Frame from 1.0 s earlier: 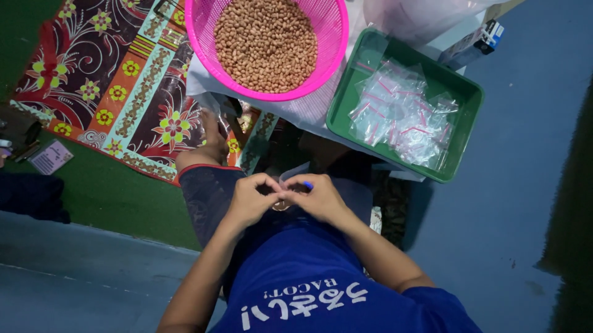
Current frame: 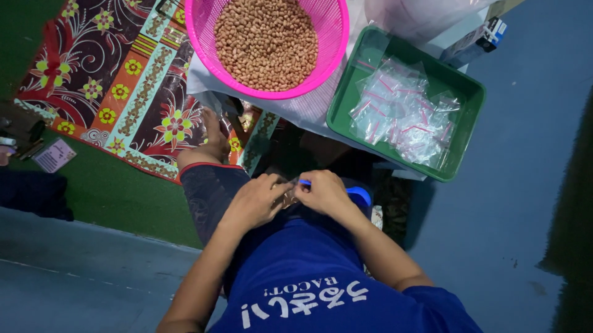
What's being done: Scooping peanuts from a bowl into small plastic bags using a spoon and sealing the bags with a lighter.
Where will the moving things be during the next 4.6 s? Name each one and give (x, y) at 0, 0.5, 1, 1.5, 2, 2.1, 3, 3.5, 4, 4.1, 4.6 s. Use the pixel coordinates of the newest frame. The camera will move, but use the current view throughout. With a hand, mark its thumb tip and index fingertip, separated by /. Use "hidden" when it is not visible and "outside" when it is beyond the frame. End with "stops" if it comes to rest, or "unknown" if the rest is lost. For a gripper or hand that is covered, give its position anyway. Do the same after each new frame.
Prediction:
blue plastic ladle: (334, 190) (354, 145) (336, 63) (308, 69) (329, 60) (330, 60) (338, 60) (335, 85) (285, 150) (286, 150) (327, 173)
small clear zip bag: (288, 190) (271, 168) (272, 168) (269, 170) (265, 160) (266, 160) (264, 158) (260, 145) (259, 132) (255, 132) (280, 169)
left hand: (283, 201)/(289, 188) (263, 182)/(265, 174) (265, 181)/(264, 173) (262, 185)/(261, 177) (260, 175)/(257, 172) (261, 175)/(259, 172) (257, 171)/(256, 168) (249, 153)/(245, 143) (248, 140)/(236, 125) (249, 136)/(236, 125) (282, 169)/(272, 167)
right hand: (298, 189)/(305, 192) (422, 129)/(368, 132) (359, 84)/(350, 66) (323, 81)/(315, 71) (353, 75)/(344, 59) (353, 77)/(346, 60) (361, 82)/(354, 65) (370, 105)/(358, 89) (315, 186)/(308, 169) (314, 189)/(308, 173) (305, 173)/(307, 155)

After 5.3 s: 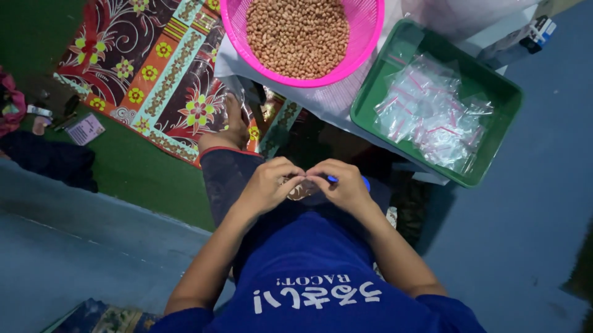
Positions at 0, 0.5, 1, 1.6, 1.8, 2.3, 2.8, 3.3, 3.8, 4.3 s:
blue plastic ladle: (347, 182) (382, 174) outside (454, 150) (450, 145) (468, 148) (379, 198) (364, 214) (367, 215) (353, 183)
small clear zip bag: (302, 187) (353, 150) hidden hidden hidden hidden hidden hidden hidden hidden
small clear zip bag: hidden hidden hidden hidden hidden (420, 126) (338, 195) (332, 218) (333, 212) (316, 187)
left hand: (303, 179)/(301, 175) (318, 172)/(317, 160) outside outside outside/(355, 315) (277, 208)/(273, 188) (251, 146)/(244, 139) (325, 219)/(334, 199) (325, 208)/(325, 201) (302, 184)/(301, 177)
right hand: (308, 178)/(308, 175) (376, 141)/(379, 142) outside (392, 126)/(411, 103) (399, 124)/(407, 112) (426, 112)/(436, 113) (352, 201)/(350, 194) (339, 214)/(336, 208) (342, 216)/(341, 212) (330, 183)/(336, 178)

